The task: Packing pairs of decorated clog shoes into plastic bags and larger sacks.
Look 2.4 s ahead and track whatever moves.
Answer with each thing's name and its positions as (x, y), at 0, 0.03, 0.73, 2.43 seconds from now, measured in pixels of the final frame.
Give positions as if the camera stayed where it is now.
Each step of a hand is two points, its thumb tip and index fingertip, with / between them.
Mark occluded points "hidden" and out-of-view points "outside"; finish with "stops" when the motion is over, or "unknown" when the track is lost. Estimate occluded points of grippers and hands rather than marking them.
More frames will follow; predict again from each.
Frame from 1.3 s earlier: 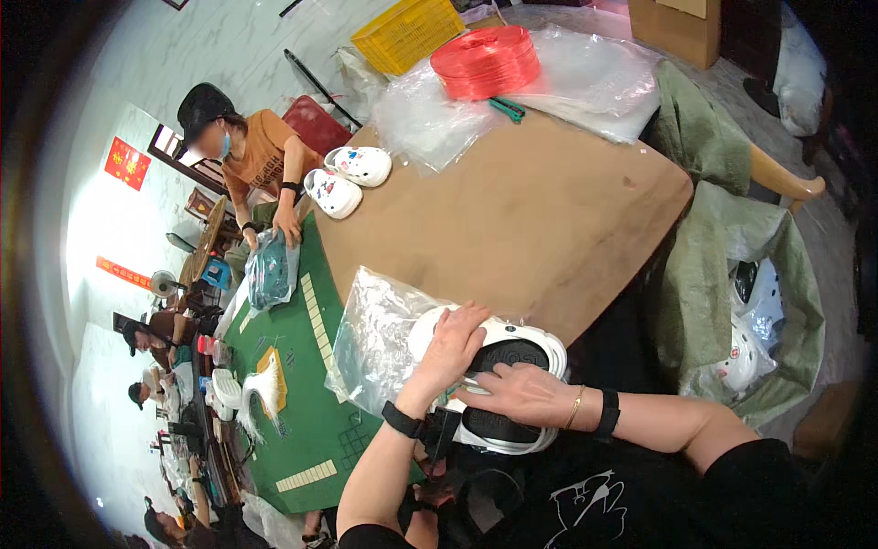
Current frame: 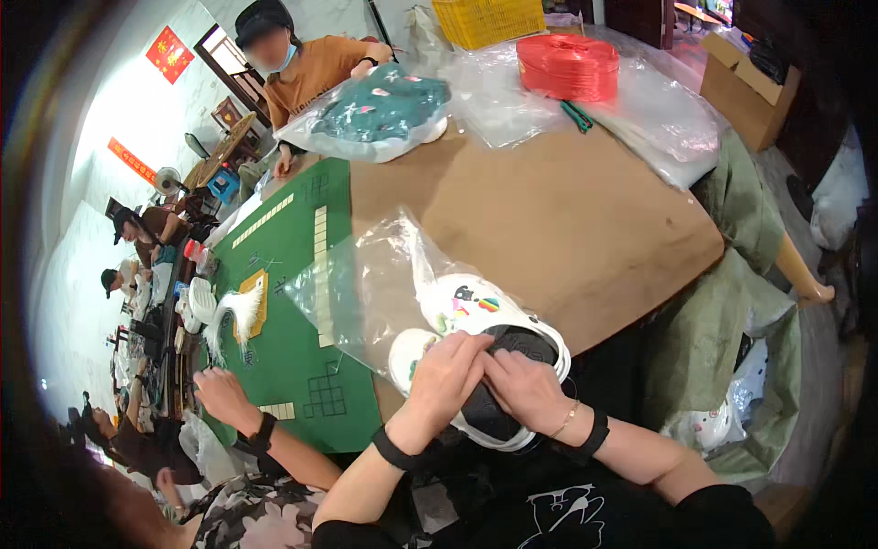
pair of white decorated clogs: (480, 354) (479, 354) (472, 373) (542, 278)
clear plastic bag: (373, 295) (372, 294) (366, 322) (475, 181)
left hand: (484, 359)/(487, 340) (483, 360)/(484, 340) (492, 322)/(491, 313) (506, 385)/(491, 366)
right hand: (496, 383)/(489, 366) (496, 382)/(491, 368) (476, 401)/(463, 382) (598, 335)/(567, 326)

